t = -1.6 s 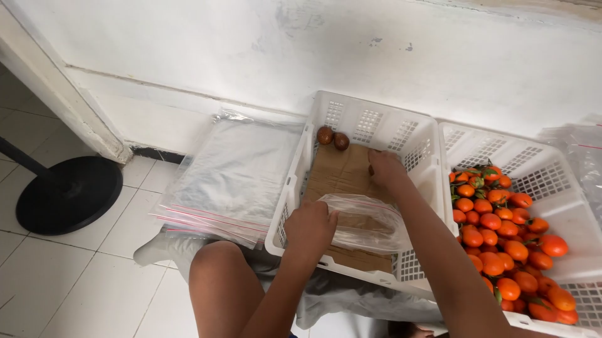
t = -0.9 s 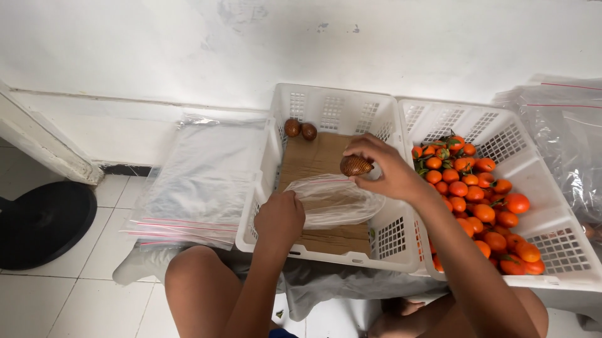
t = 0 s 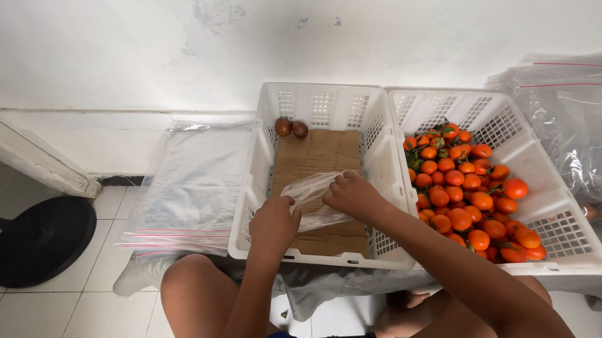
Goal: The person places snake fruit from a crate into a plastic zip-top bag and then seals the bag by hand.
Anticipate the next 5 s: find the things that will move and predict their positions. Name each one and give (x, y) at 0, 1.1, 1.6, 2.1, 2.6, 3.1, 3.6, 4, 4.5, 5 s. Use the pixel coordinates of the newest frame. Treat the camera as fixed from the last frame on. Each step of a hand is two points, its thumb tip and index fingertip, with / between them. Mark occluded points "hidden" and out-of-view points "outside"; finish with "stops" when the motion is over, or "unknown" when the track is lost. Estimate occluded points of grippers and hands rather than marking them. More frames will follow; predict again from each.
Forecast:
left hand: (298, 206)/(290, 202) (290, 209)/(294, 201) (288, 208)/(291, 201) (286, 204)/(282, 199) (290, 204)/(287, 200) (292, 205)/(288, 202) (282, 210)/(289, 203) (279, 218)/(283, 208) (278, 218)/(284, 205) (282, 214)/(289, 199)
right hand: (347, 197)/(341, 201) (347, 193)/(340, 196) (349, 190)/(344, 194) (342, 188)/(341, 184) (342, 196)/(348, 187) (347, 194)/(340, 194) (343, 200)/(342, 199) (360, 195)/(341, 187) (354, 200)/(349, 196) (356, 189)/(344, 188)

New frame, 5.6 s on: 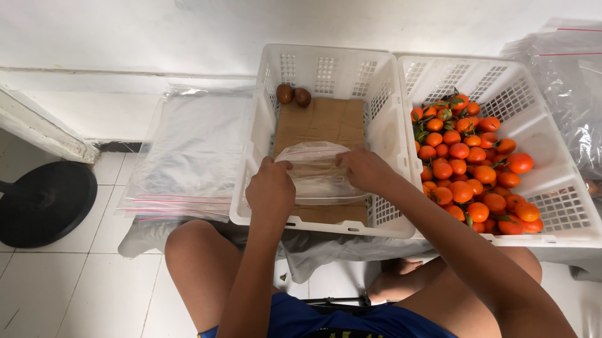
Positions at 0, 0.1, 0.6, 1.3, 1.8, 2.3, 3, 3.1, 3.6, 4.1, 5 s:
right hand: (348, 167)/(340, 167) (352, 170)/(351, 174) (355, 174)/(347, 177) (339, 188)/(322, 180) (339, 194)/(341, 188) (346, 187)/(348, 183) (357, 173)/(354, 174) (358, 176)/(356, 175) (356, 172)/(352, 173) (350, 175)/(347, 174) (355, 175)/(350, 172)

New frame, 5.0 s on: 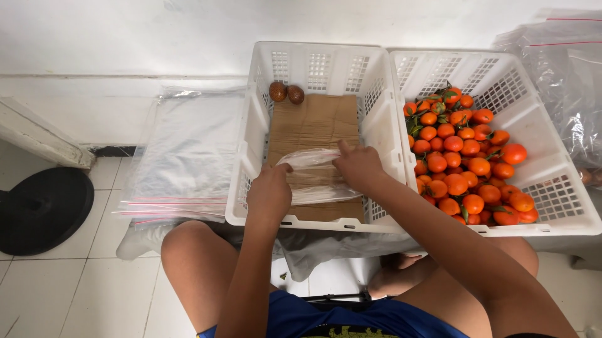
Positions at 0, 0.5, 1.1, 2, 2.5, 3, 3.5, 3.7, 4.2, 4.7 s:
left hand: (279, 183)/(286, 173) (278, 182)/(287, 170) (284, 183)/(287, 169) (282, 183)/(280, 172) (278, 188)/(285, 179) (278, 187)/(281, 186) (279, 187)/(285, 178) (280, 186)/(283, 177) (283, 182)/(283, 179) (285, 182)/(283, 184)
right hand: (350, 171)/(345, 168) (356, 167)/(351, 167) (324, 167)/(317, 168) (345, 180)/(342, 180) (359, 177)/(350, 171) (331, 189)/(333, 187) (357, 164)/(357, 163) (356, 166)/(354, 163) (333, 133)/(310, 118) (301, 108)/(287, 89)

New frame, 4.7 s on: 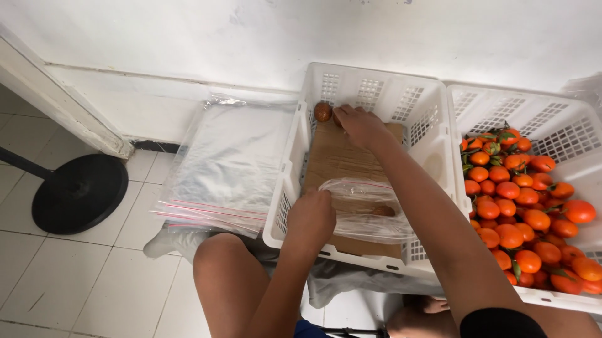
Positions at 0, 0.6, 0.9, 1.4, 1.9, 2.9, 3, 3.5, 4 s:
brown snake fruit: (339, 118) (341, 133) (345, 139) (359, 147) (359, 152) (364, 216) hidden hidden hidden
left hand: (326, 208)/(323, 209) (325, 207)/(323, 211) (326, 207)/(323, 211) (326, 206)/(324, 210) (328, 208)/(324, 211) (329, 205)/(328, 208) (330, 204)/(328, 208) (334, 204)/(334, 203) (334, 204)/(335, 197)
right hand: (348, 131)/(335, 110) (343, 131)/(338, 114) (344, 139)/(345, 129) (362, 144)/(357, 138) (359, 157)/(356, 148) (371, 214)/(357, 209) (370, 216)/(359, 212) (378, 223)/(369, 214) (371, 212)/(370, 209)

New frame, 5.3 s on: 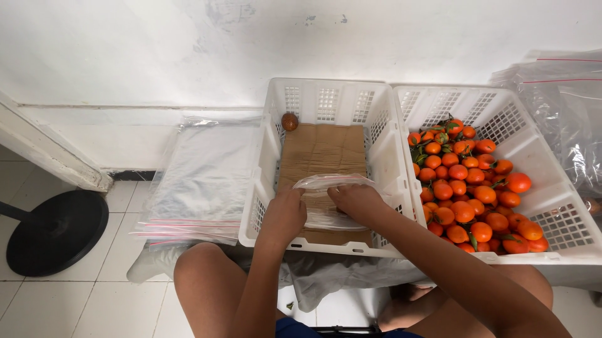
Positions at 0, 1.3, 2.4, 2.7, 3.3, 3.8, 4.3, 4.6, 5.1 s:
right hand: (341, 206)/(339, 196) (339, 208)/(333, 196) (349, 204)/(354, 205) (351, 207)/(355, 207) (335, 208)/(338, 205) (337, 214)/(339, 205) (341, 214)/(337, 207) (337, 213)/(338, 209) (338, 206)/(341, 201)

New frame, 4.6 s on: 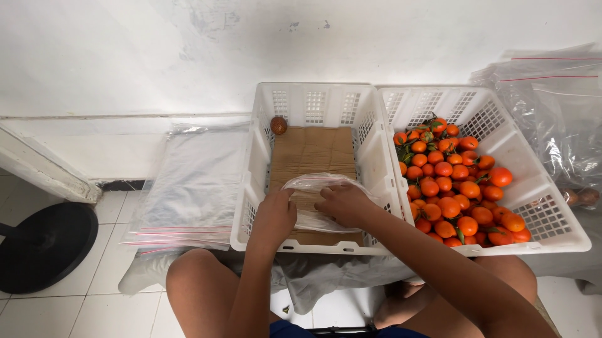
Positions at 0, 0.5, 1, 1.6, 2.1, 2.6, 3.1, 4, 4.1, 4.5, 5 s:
clear plastic zip-top bag: (322, 201) (320, 199) (321, 200) (322, 201) (321, 202) (312, 198) (313, 196) (310, 191) (311, 194) (313, 194) (311, 189)
brown snake fruit: hidden hidden hidden hidden hidden (337, 203) (334, 199) hidden hidden hidden (318, 198)
left hand: (291, 200)/(293, 190) (289, 199)/(291, 187) (290, 200)/(292, 185) (289, 199)/(293, 185) (289, 201)/(289, 188) (280, 200)/(282, 187) (279, 202)/(285, 194) (273, 201)/(280, 187) (272, 205)/(280, 191) (278, 204)/(281, 192) (279, 211)/(283, 196)
right hand: (328, 214)/(328, 210) (328, 206)/(331, 202) (331, 206)/(330, 204) (334, 205)/(333, 207) (314, 204)/(313, 205) (349, 183)/(345, 191) (350, 183)/(347, 186) (353, 180)/(348, 186) (353, 185)/(347, 188) (346, 185)/(344, 184) (350, 189)/(341, 182)

